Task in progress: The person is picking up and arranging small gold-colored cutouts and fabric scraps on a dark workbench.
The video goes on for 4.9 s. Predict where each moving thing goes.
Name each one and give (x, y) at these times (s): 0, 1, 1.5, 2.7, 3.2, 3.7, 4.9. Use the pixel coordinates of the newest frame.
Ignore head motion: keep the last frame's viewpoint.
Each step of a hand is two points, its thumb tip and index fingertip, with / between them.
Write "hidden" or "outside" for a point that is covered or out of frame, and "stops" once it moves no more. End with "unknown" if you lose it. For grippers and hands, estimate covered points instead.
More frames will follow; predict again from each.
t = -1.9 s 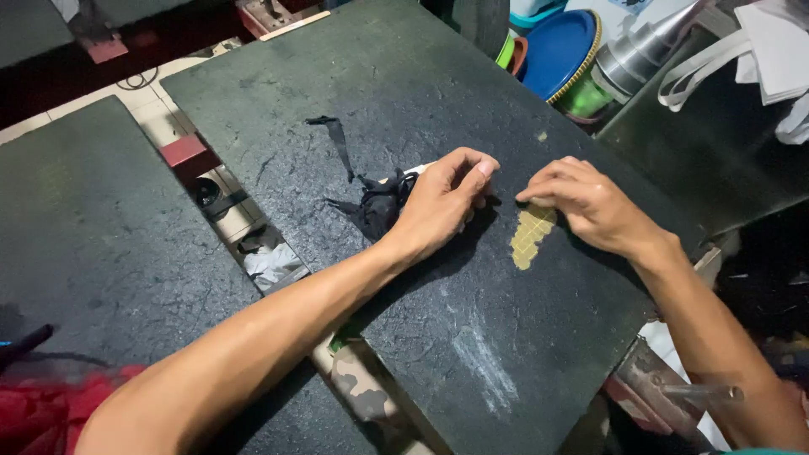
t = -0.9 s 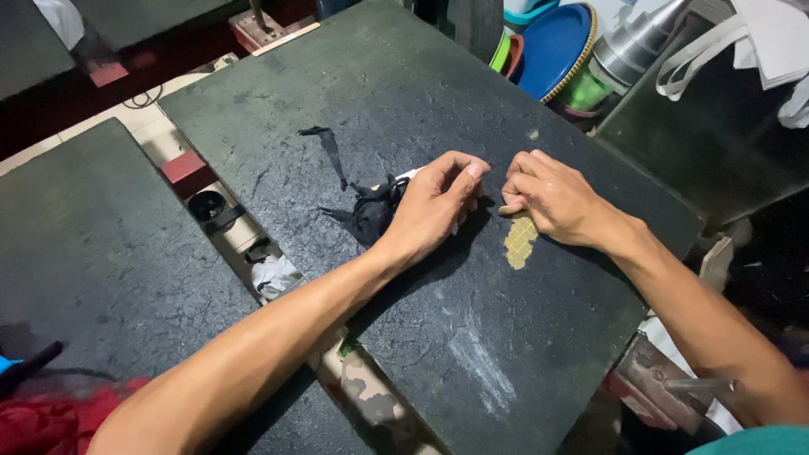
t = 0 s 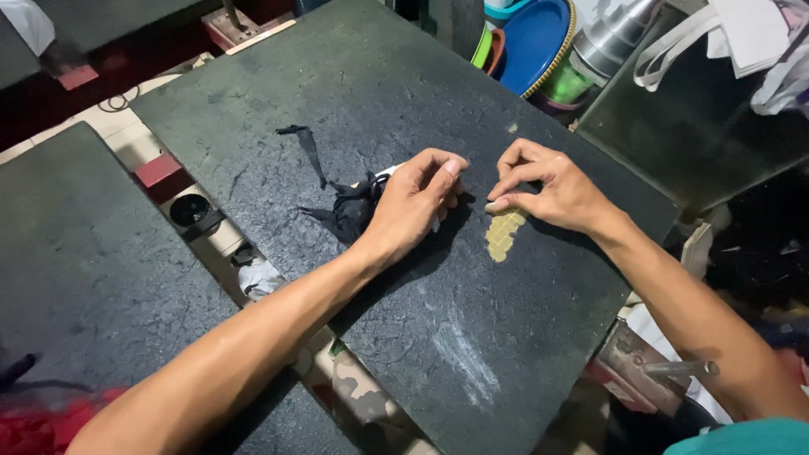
left hand: (455, 164)/(467, 165) (457, 167)/(470, 170) (462, 170)/(474, 172) (483, 185)/(488, 194) (491, 186)/(492, 194) (490, 199)/(490, 201) unknown
right hand: (492, 205)/(491, 200) (490, 187)/(501, 197) (487, 205)/(488, 205) (510, 165)/(523, 175) (521, 156)/(539, 176) (532, 151)/(536, 157) (505, 176)/(517, 167)

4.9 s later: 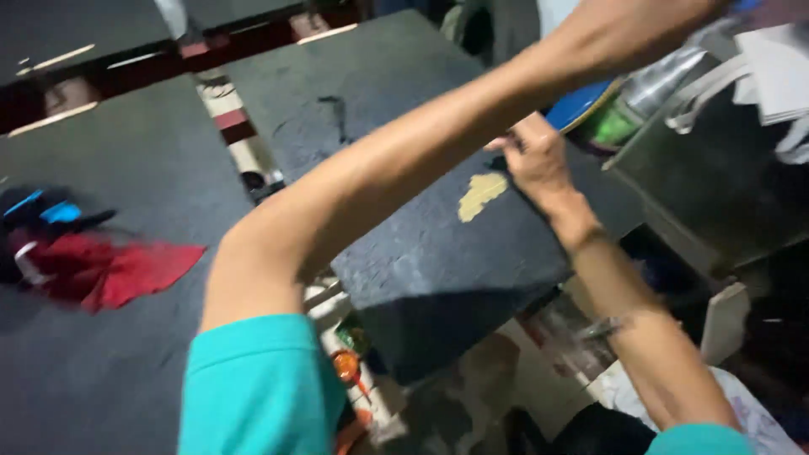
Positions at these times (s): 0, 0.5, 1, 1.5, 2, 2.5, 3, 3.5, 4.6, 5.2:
small black ball of peeled residue: hidden hidden (479, 139) (478, 181) (465, 189) (463, 187) (458, 180) (428, 152) stops
right hand: (490, 138)/(501, 131) (504, 139)/(515, 120) (509, 125)/(517, 117) (496, 134)/(501, 145) (486, 170)/(475, 186) (508, 187)/(478, 178) (507, 195)/(474, 182) (496, 183)/(500, 182) (498, 200)/(487, 200) (490, 198)/(490, 201)

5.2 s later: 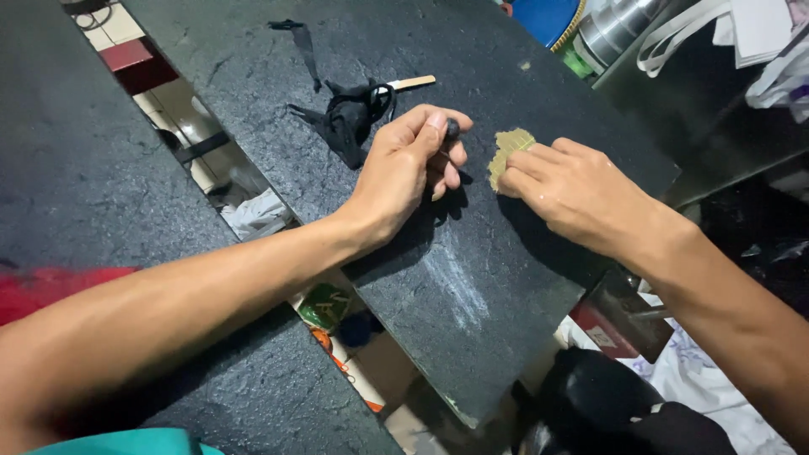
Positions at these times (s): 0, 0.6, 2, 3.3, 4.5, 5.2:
small black ball of peeled residue: (451, 129) (453, 131) (456, 132) (458, 133) (464, 137) (465, 139)
left hand: (443, 114)/(470, 128) (445, 118)/(472, 131) (445, 119)/(474, 128) (447, 121)/(478, 130) (452, 123)/(481, 131) (456, 126)/(482, 130)
right hand: (517, 185)/(517, 189) (534, 185)/(508, 183) (513, 180)/(514, 193) (506, 178)/(505, 193) (513, 182)/(522, 189) (499, 186)/(505, 191)

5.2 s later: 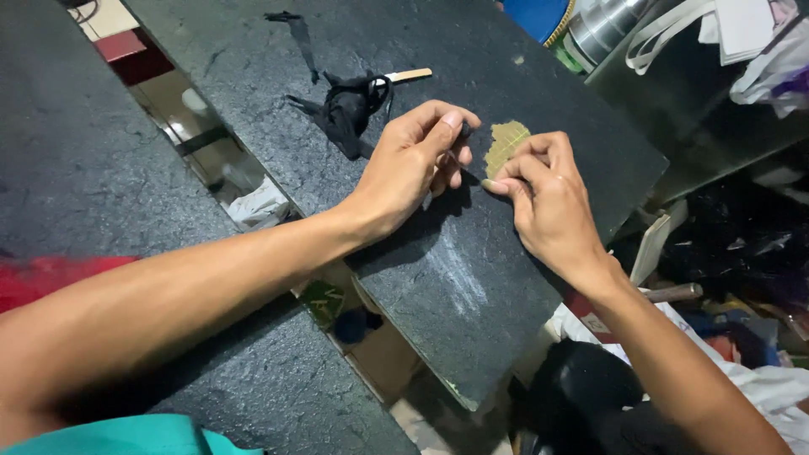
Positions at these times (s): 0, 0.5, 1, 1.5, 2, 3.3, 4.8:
small black ball of peeled residue: (464, 129) (468, 132) (468, 131) (466, 132) (468, 134) (492, 160) (502, 177)
left hand: (455, 116)/(480, 121) (456, 117)/(485, 123) (457, 115)/(485, 122) (457, 115)/(485, 123) (458, 117)/(485, 124) (501, 168)/(510, 148) (499, 177)/(513, 150)
right hand: (497, 177)/(503, 182) (503, 176)/(508, 194) (503, 176)/(510, 197) (505, 175)/(513, 198) (531, 162)/(531, 188) (545, 167)/(500, 170) (575, 158)/(511, 146)

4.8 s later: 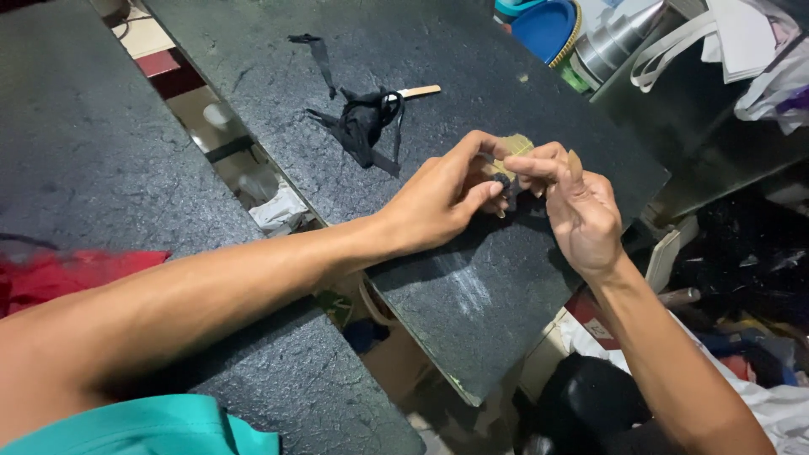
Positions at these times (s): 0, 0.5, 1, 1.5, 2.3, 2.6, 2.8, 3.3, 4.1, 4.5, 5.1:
small black ball of peeled residue: (501, 183) (483, 157) (478, 150) (473, 150) (465, 149) hidden hidden hidden hidden (490, 163) (495, 172)
left hand: (498, 183)/(510, 158) (477, 157)/(495, 143) (467, 141)/(495, 134) (487, 158)/(500, 153) (475, 153)/(486, 134) (463, 137)/(487, 130) (459, 131)/(485, 138) (473, 140)/(485, 134) (479, 155)/(492, 134) (490, 169)/(506, 139) (497, 179)/(506, 159)
right hand: (568, 165)/(509, 155) (556, 149)/(537, 152) (502, 197)/(500, 178) (506, 186)/(507, 193) (507, 188)/(513, 201) (509, 188)/(516, 203) (509, 188)/(515, 204) (513, 182)/(518, 203) (544, 157)/(524, 174) (533, 175)/(508, 185) (534, 178)/(502, 185)

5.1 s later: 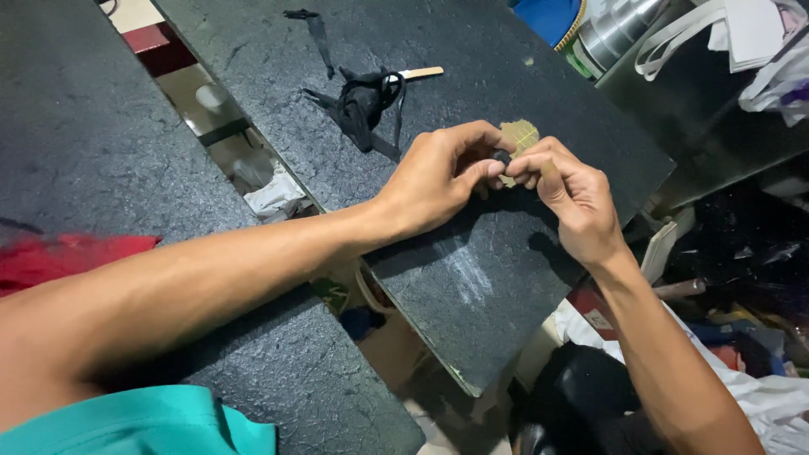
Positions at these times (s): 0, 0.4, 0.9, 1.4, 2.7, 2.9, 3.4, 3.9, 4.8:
left hand: (503, 165)/(513, 144) (500, 161)/(514, 153) (498, 159)/(514, 152) (500, 166)/(508, 153) (498, 158)/(513, 136) (497, 154)/(529, 142) (479, 116)/(497, 123) (494, 112)/(486, 139) (483, 127)/(496, 133)
right hand: (542, 164)/(507, 171) (554, 165)/(509, 167) (573, 157)/(514, 156) (578, 160)/(518, 155) (562, 165)/(518, 148) (561, 161)/(516, 149) (533, 152)/(526, 156) (511, 174)/(522, 177) (528, 165)/(531, 182)

